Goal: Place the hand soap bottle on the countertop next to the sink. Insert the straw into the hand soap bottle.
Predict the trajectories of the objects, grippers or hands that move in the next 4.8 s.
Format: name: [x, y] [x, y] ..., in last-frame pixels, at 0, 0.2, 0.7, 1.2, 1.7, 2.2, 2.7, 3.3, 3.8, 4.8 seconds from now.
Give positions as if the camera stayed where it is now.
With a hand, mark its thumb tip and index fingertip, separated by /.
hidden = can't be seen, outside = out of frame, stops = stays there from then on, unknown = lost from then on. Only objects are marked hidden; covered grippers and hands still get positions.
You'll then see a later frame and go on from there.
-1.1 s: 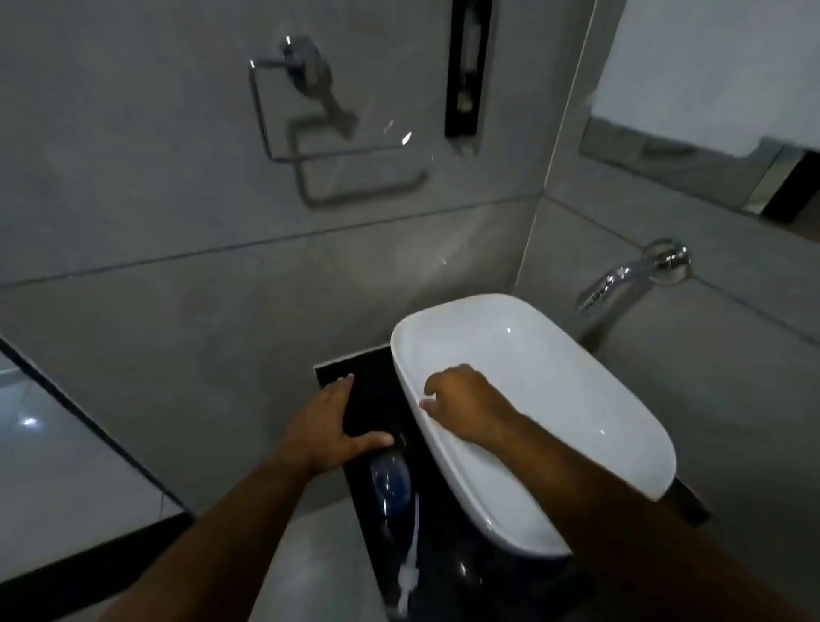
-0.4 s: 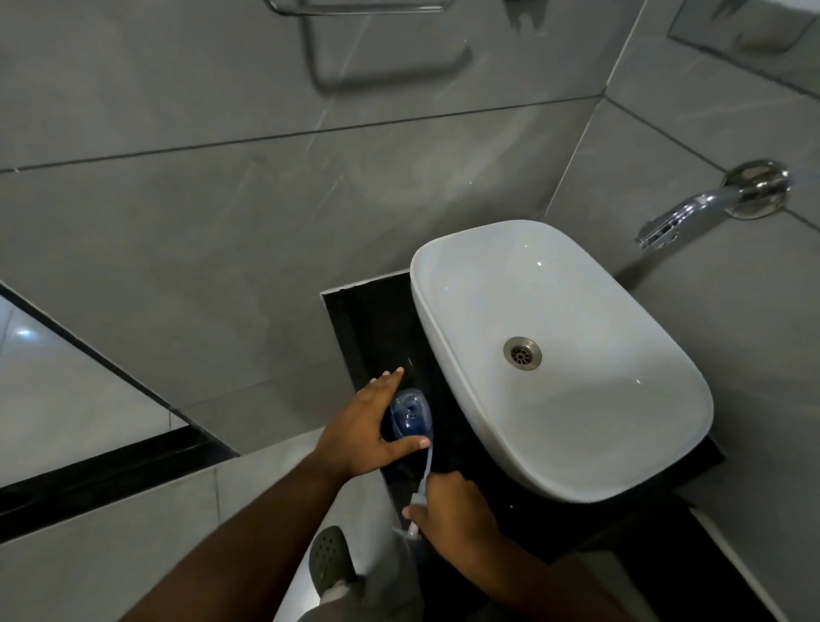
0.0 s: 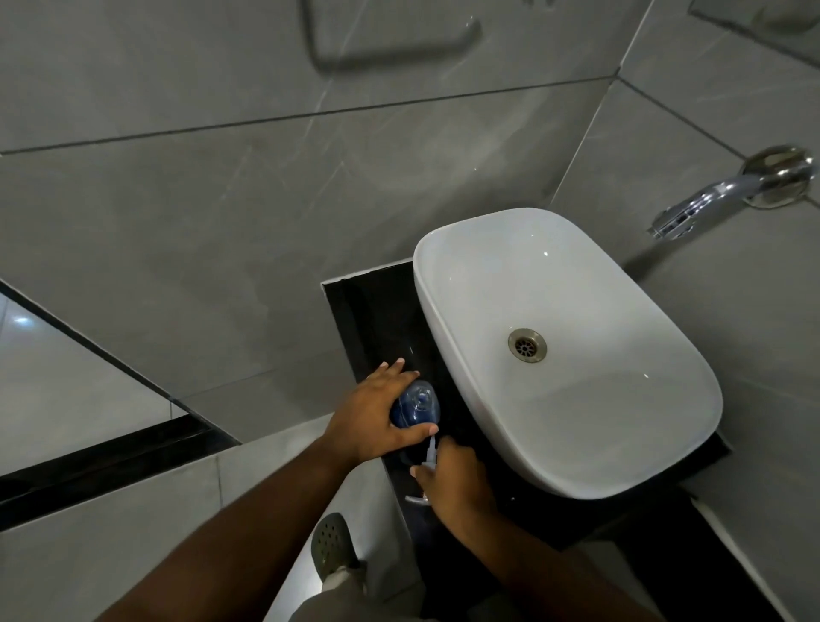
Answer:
blue hand soap bottle: [416, 405] [412, 397] [400, 366] stops
white soap pump with straw: [429, 464] [434, 456] [438, 339] [392, 340] [394, 342] stops
left hand: [435, 427]/[413, 368] [429, 418]/[409, 363] [414, 384]/[394, 332] [414, 385]/[395, 326] [414, 382]/[407, 313] stops
right hand: [412, 466]/[431, 458] [424, 461]/[438, 446] [443, 343]/[448, 326] [397, 348]/[398, 325] [386, 350]/[391, 333] [385, 358]/[391, 331] [397, 354]/[405, 336] [399, 356]/[410, 338] [405, 358]/[409, 338] [399, 358]/[403, 339]

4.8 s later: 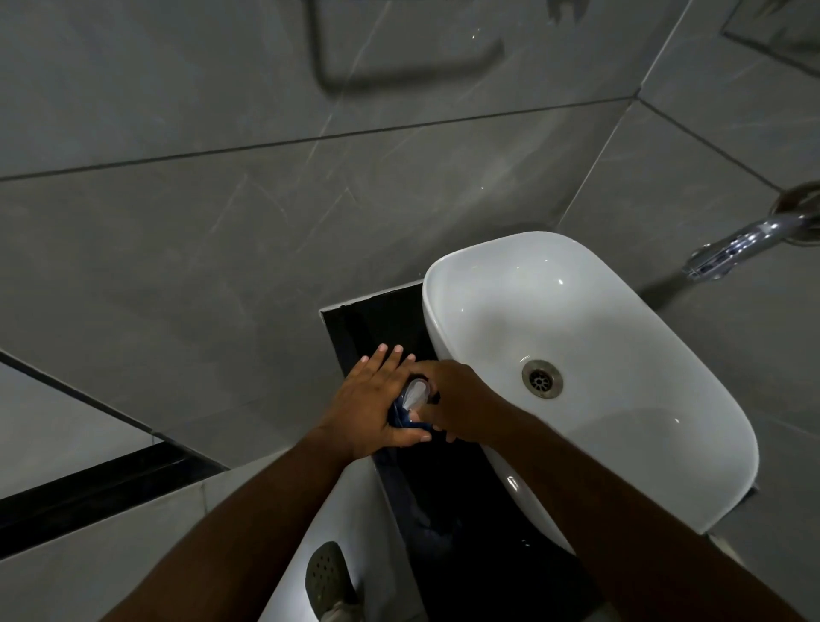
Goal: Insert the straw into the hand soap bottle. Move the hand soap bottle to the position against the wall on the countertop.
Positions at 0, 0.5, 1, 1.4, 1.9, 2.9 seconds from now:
left hand: [430, 431]/[412, 353] [431, 433]/[410, 353] [428, 437]/[427, 345] [431, 435]/[415, 348] [436, 448]/[424, 345] [438, 450]/[420, 339]
right hand: [412, 406]/[415, 382] [413, 406]/[416, 398] [412, 403]/[410, 368] [415, 408]/[418, 392] [430, 402]/[416, 385] [417, 419]/[415, 371]

